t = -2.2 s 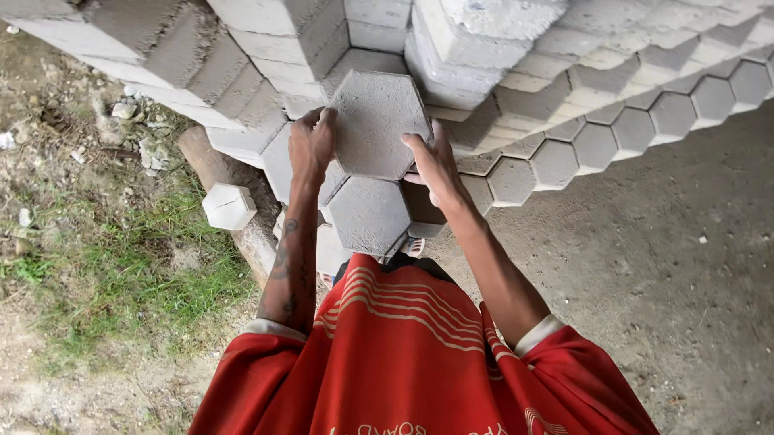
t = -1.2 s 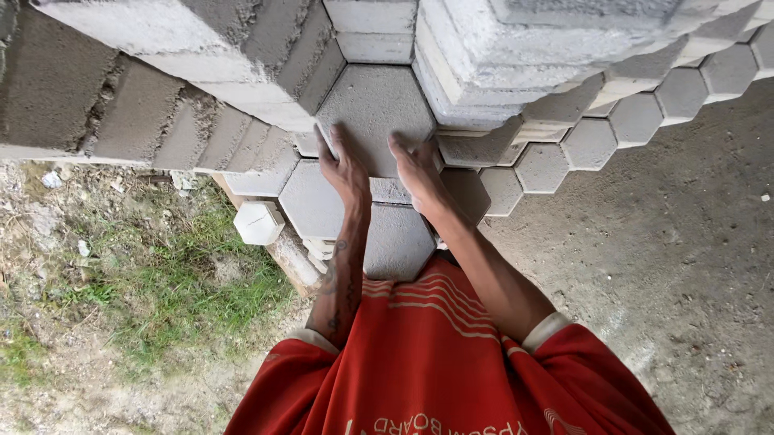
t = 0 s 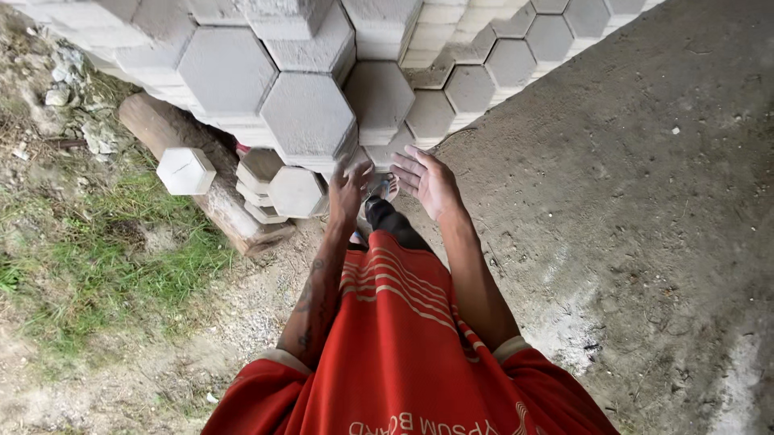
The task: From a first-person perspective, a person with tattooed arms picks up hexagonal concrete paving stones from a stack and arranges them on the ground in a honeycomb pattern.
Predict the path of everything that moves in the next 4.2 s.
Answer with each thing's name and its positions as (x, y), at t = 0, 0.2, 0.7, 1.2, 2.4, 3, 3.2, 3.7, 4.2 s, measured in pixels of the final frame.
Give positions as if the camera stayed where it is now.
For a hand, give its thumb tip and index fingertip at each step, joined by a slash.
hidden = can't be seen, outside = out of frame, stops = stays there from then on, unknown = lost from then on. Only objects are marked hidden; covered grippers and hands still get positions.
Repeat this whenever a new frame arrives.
gray hexagonal concrete paver: (380, 95) (380, 95) (380, 95) (380, 95) (386, 106) (392, 106) (399, 111) (396, 114) (425, 111)
left hand: (361, 163)/(352, 153) (370, 169)/(343, 162) (402, 109)/(395, 109) (399, 154)/(395, 158) (394, 126)/(400, 143) (386, 124)/(390, 130) (406, 131)/(404, 137) (380, 146)/(367, 154) (404, 122)/(389, 126)
right hand: (415, 152)/(405, 146) (419, 155)/(409, 148) (439, 82)/(426, 83) (424, 78)/(426, 81) (405, 92)/(418, 83) (415, 89)/(420, 82) (415, 88)/(415, 78) (413, 83)/(414, 68) (448, 88)/(446, 75)

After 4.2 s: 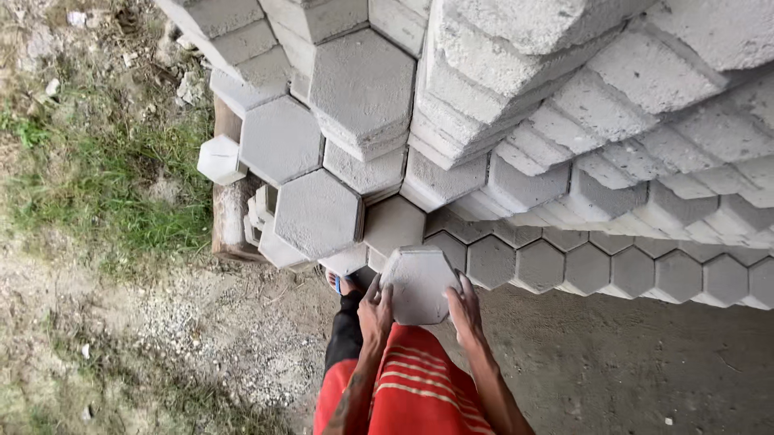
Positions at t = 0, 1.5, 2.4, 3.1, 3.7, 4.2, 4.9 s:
gray hexagonal concrete paver: (418, 286) (352, 71) (345, 50) (359, 57) (347, 78) (342, 83) (333, 80)
left hand: (392, 285)/(382, 274) (324, 129)/(282, 50) (299, 109)/(291, 69) (308, 23)/(268, 16) (285, 73)/(269, 54) (279, 51)/(278, 39) (241, 50)/(239, 9)
right hand: (446, 287)/(457, 270) (341, 136)/(397, 129) (356, 159)/(369, 141) (373, 214)/(382, 208) (331, 121)/(390, 129) (336, 106)/(377, 135) (310, 160)/(362, 150)

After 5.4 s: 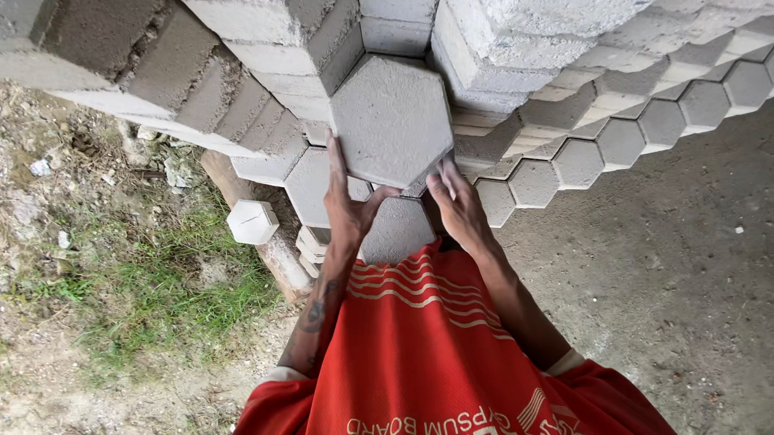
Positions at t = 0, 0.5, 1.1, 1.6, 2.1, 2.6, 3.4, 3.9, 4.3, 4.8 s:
gray hexagonal concrete paver: (391, 121) (390, 97) (398, 105) (415, 115) stops
gray hexagonal concrete paver: (451, 206) (451, 206) (451, 206) (451, 206) (451, 206) (451, 206) (458, 213) (461, 216) (460, 217) (518, 281)
left hand: (402, 193)/(326, 138) (411, 165)/(334, 122) (413, 169)/(339, 132) (462, 254)/(458, 237) (493, 262)/(481, 257) (462, 235)/(449, 235) (444, 238)/(437, 239) (431, 238)/(430, 230) (431, 229)/(430, 234) (481, 292)/(466, 276)
right hand: (432, 180)/(446, 154) (419, 139)/(437, 128) (446, 175)/(455, 140) (522, 236)/(517, 220) (550, 254)/(545, 248) (497, 204)/(498, 201) (485, 217)/(491, 220) (480, 195)/(477, 189) (486, 192)/(486, 195) (542, 260)/(529, 247)

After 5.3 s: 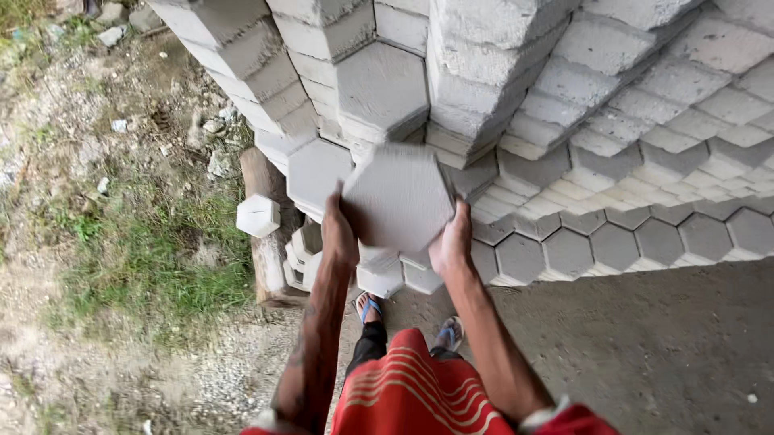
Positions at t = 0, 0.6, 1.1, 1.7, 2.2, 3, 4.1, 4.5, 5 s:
gray hexagonal concrete paver: (397, 199) (370, 94) (370, 76) (366, 38) (362, 52) hidden hidden hidden hidden
gray hexagonal concrete paver: (422, 232) (422, 232) (422, 232) (422, 232) (422, 232) (422, 232) (427, 243) stops
left hand: (336, 195)/(336, 182) (308, 37)/(303, 74) (317, 98)/(309, 59) (309, 55)/(302, 19) (322, 118)/(305, 90) (443, 286)/(448, 282) (400, 265)/(408, 269) (399, 270)/(412, 263) (410, 271)/(414, 267)
right hand: (451, 191)/(435, 186) (429, 75)/(404, 97) (373, 139)/(421, 117) (370, 105)/(415, 87) (404, 170)/(420, 149) (501, 303)/(503, 299) (442, 253)/(446, 260) (450, 227)/(450, 228) (443, 234)/(448, 233)

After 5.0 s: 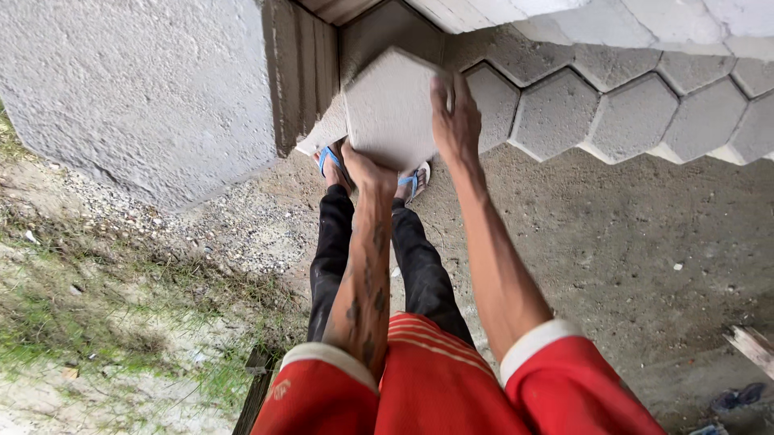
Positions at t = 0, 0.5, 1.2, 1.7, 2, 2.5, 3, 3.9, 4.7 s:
gray hexagonal concrete paver: (394, 109) (433, 351) hidden hidden hidden hidden hidden hidden hidden
left hand: (352, 137)/(362, 127) (325, 327)/(337, 293) unknown
right hand: (438, 81)/(449, 69) (515, 361)/(532, 308) unknown

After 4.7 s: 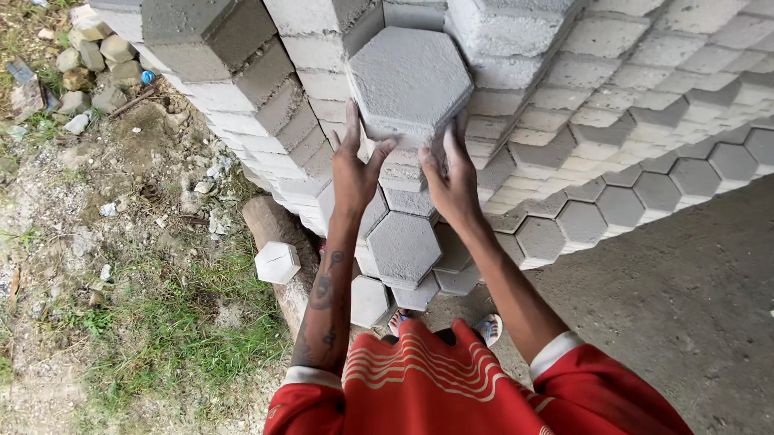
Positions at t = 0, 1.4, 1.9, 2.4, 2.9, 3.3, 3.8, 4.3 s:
gray hexagonal concrete paver: (409, 79) (391, 85) (388, 81) (392, 90) (404, 67) (405, 57) stops
left hand: (398, 145)/(353, 103) (355, 96)/(334, 77) (354, 126)/(337, 101) (407, 147)/(337, 105) (407, 129)/(349, 92) (403, 117)/(347, 78) (400, 124)/(348, 84) (414, 225)/(414, 212)
right hand: (423, 143)/(445, 116) (417, 126)/(444, 116) (413, 140)/(431, 123) (413, 142)/(440, 121) (417, 123)/(447, 89) (422, 108)/(452, 78) (430, 122)/(453, 93) (463, 229)/(459, 216)

